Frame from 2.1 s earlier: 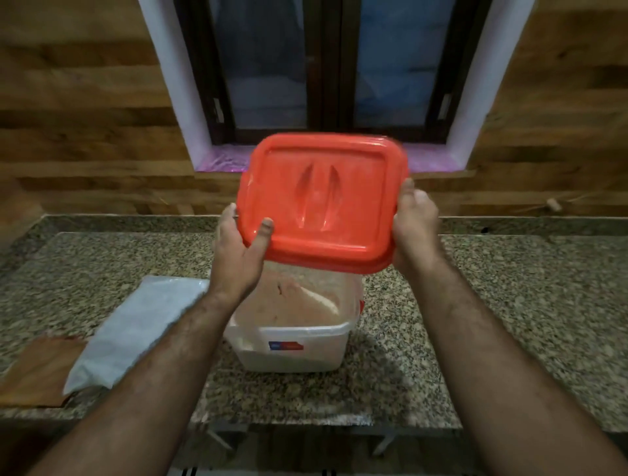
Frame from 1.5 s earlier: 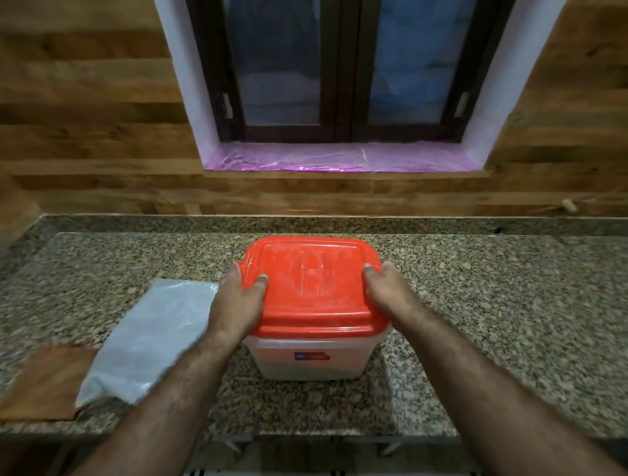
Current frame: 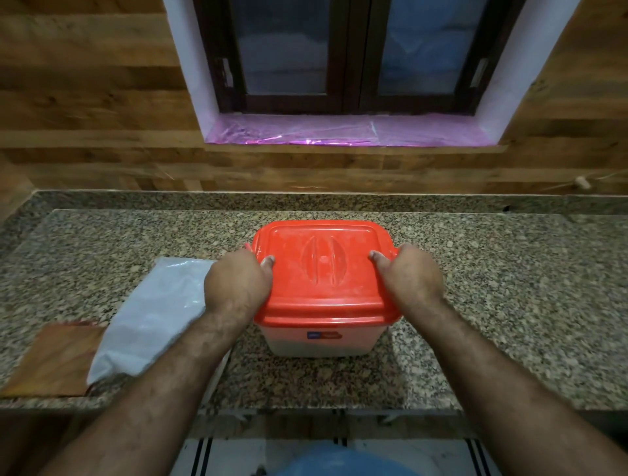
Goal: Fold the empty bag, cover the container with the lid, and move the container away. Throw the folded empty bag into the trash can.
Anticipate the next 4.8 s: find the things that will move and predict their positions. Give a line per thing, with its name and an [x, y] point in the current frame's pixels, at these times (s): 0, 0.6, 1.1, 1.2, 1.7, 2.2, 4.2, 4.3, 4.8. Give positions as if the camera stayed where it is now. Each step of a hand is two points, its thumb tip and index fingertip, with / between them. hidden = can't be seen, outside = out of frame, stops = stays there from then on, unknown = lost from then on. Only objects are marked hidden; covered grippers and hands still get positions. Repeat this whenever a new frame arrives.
red plastic lid: [324, 269] [323, 258] [320, 197] [321, 190] stops
translucent flour container: [323, 334] [323, 322] [320, 249] [319, 241] [320, 236] stops
empty white plastic bag: [155, 316] [155, 316] [155, 316] [155, 316] [155, 316] [209, 320] [232, 316] [232, 315] [226, 308]
left hand: [270, 252]/[245, 269] [299, 255]/[253, 229] [302, 191]/[264, 173] [303, 183]/[265, 166] [262, 216]/[236, 213] [155, 313]/[138, 296] [134, 302]/[144, 297] [135, 302]/[139, 295] [157, 274]/[178, 265]
right hand: [371, 250]/[392, 262] [363, 250]/[395, 235] [352, 190]/[376, 184] [351, 182]/[375, 177] [335, 211]/[367, 227] [217, 306]/[235, 312] [216, 259]/[206, 275] [212, 281]/[211, 282] [189, 255]/[186, 241]

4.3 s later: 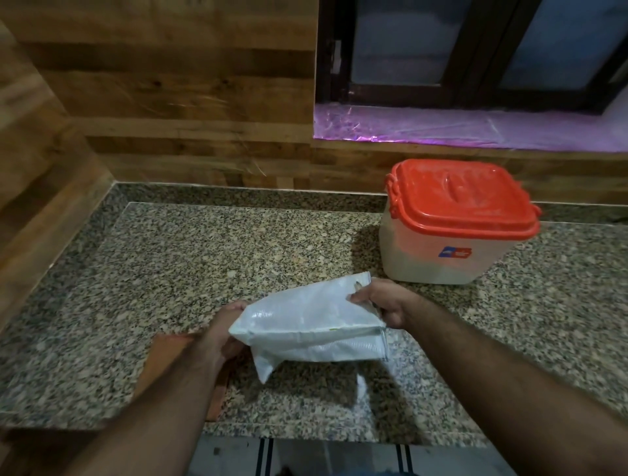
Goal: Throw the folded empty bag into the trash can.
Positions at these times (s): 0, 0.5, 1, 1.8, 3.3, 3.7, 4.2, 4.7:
empty white plastic bag: [312, 321] [315, 317] [314, 293] [322, 312] outside outside outside outside
left hand: [255, 318]/[261, 312] [306, 296]/[316, 283] [301, 283]/[307, 276] [298, 312]/[304, 301] outside outside outside outside
right hand: [349, 301]/[346, 302] [341, 276]/[328, 257] [354, 262]/[338, 271] [372, 261]/[348, 277] outside outside outside outside

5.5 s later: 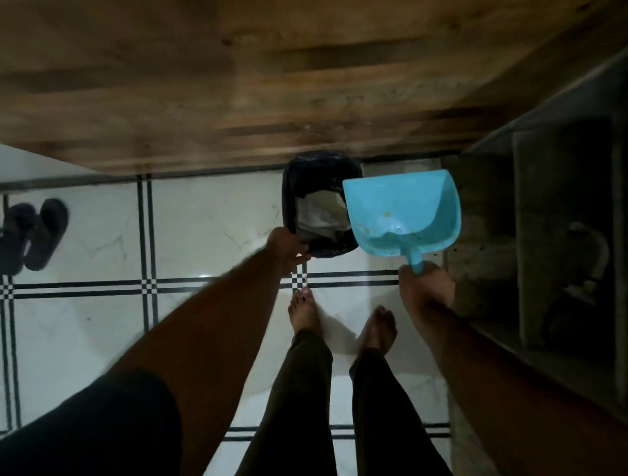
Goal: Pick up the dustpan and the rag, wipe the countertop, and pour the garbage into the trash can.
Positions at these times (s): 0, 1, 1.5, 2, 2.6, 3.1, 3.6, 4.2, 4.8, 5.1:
blue dustpan: [402, 213] outside outside outside outside outside outside outside outside outside
left hand: [295, 246]/[303, 241] outside outside outside outside outside unknown

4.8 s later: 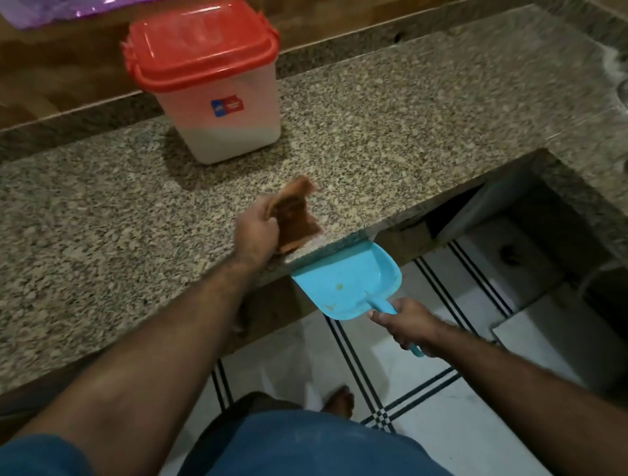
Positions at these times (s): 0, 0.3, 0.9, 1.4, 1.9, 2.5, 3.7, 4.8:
blue dustpan: [347, 281] [370, 269] [415, 244] [379, 270] [373, 281] [260, 375] outside outside
orange-brown rag: [293, 214] [315, 220] [436, 181] [289, 213] [316, 232] [167, 383] outside outside
left hand: [271, 221]/[285, 198] [334, 246]/[324, 217] [433, 188]/[444, 181] [285, 235]/[283, 213] [319, 232]/[321, 224] [176, 407]/[167, 389] outside outside
right hand: [370, 311]/[382, 321] [393, 298]/[403, 308] [428, 268]/[440, 273] [412, 291]/[422, 295] [405, 304]/[417, 308] [303, 400]/[321, 393] outside outside

